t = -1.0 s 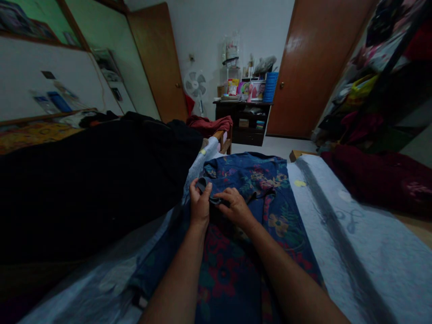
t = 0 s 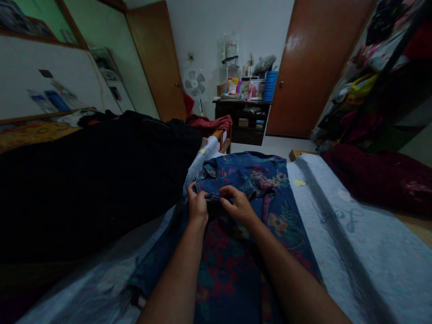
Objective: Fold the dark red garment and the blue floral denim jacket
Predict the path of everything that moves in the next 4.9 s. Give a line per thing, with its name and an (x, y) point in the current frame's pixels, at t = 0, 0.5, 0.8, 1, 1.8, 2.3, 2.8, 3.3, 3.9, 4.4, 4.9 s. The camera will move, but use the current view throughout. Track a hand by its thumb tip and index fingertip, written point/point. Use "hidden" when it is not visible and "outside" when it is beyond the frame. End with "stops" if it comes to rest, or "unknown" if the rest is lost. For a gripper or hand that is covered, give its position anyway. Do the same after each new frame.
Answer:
blue floral denim jacket: (233, 236) (232, 234) (233, 234) (232, 234) (231, 231) (230, 230) (232, 230) (232, 227) (233, 226) stops
left hand: (206, 192)/(197, 182) (203, 192)/(197, 185) (205, 189)/(195, 181) (204, 190)/(196, 178) (206, 195)/(208, 179) (202, 174)/(211, 166) (225, 177)/(229, 170) (235, 199)/(242, 192) (230, 178)/(234, 174) (246, 188)/(249, 182) unknown
right hand: (222, 200)/(219, 194) (229, 199)/(222, 193) (227, 203)/(219, 204) (228, 203)/(220, 202) (251, 189)/(246, 185) (243, 195)/(243, 187) (237, 205)/(234, 193) (282, 184)/(278, 179) (276, 190)/(270, 185) (267, 191)/(260, 189) (269, 191)/(262, 184)

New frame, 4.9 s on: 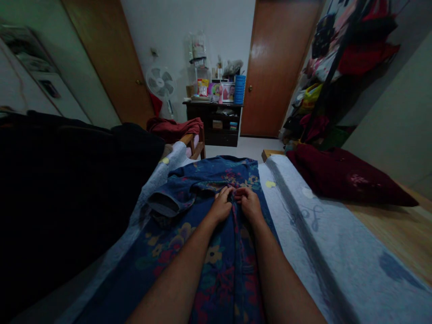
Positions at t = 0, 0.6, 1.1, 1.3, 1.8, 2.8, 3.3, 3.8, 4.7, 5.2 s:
right hand: (242, 198)/(234, 191) (235, 199)/(233, 191) (232, 200)/(231, 192) (236, 194)/(233, 192) (234, 187)/(235, 186) (234, 187)/(232, 183) (231, 188)/(230, 182) (231, 188)/(230, 182) (232, 184)/(232, 184) (230, 187)/(230, 187)

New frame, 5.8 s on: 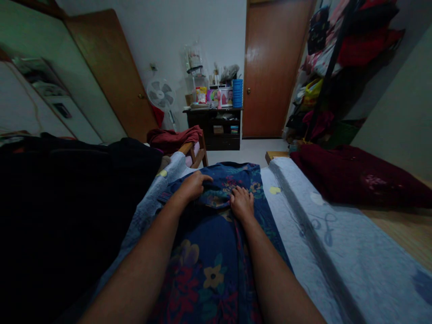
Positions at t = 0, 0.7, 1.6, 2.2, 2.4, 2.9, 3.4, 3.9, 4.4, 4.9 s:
blue floral denim jacket: (206, 251) (205, 251) (207, 244) (208, 239) stops
left hand: (201, 186)/(213, 181) (234, 202)/(238, 195) (238, 205)/(241, 200) stops
right hand: (232, 196)/(232, 190) (246, 190)/(241, 186) (243, 185)/(247, 178) (254, 172)/(255, 168) (258, 170)/(256, 167) (258, 166)/(258, 166) (253, 174)/(253, 171) (245, 173)/(251, 172) (247, 180)/(253, 175) (248, 200)/(255, 190)

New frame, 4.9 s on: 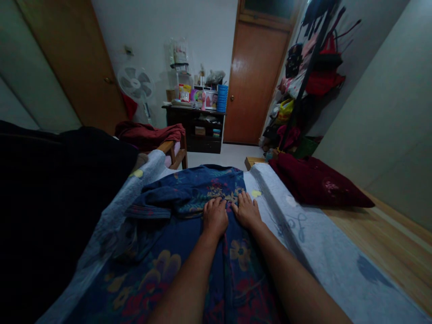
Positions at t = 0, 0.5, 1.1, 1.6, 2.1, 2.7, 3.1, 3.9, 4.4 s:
blue floral denim jacket: (189, 248) (190, 250) (191, 257) (187, 270) (181, 288) (182, 293) (183, 290) (183, 295) (184, 293)
left hand: (224, 209)/(227, 202) (224, 210)/(227, 202) (236, 221)/(240, 219) (245, 251)/(236, 229) (251, 307)/(240, 267) outside/(252, 292) outside/(262, 319) outside/(263, 319) outside/(261, 316)
right hand: (232, 203)/(239, 194) (237, 228)/(244, 212) unknown

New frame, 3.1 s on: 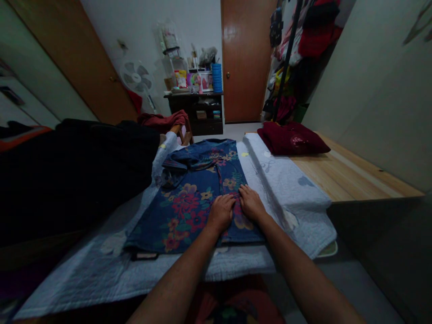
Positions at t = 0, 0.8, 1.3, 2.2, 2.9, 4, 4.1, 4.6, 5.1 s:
left hand: (232, 207)/(237, 202) (232, 208)/(237, 201) (231, 207)/(237, 201) (237, 221)/(239, 207) (237, 220)/(236, 205) (223, 179)/(224, 175) (222, 178)/(223, 173) stops
right hand: (240, 197)/(238, 189) (242, 227)/(242, 211) (238, 221)/(236, 208) (249, 223)/(245, 209) (241, 206)/(240, 194) (235, 187)/(236, 179) (234, 187)/(236, 179) (229, 191)/(223, 187) (226, 191)/(222, 195)

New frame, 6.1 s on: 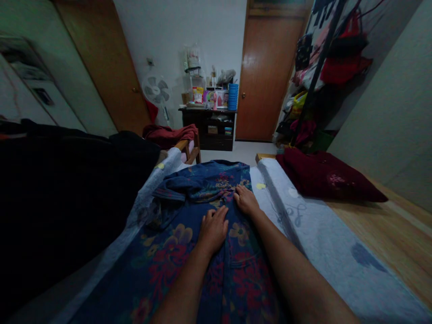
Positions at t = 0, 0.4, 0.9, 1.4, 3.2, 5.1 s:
blue floral denim jacket: (196, 236) (198, 233) (201, 236) (201, 231) (199, 229) (199, 226)
right hand: (234, 194)/(234, 189) (231, 184)/(233, 178) (230, 183)/(234, 176) (230, 183)/(234, 176) (239, 174)/(235, 175) (238, 170)/(237, 172)

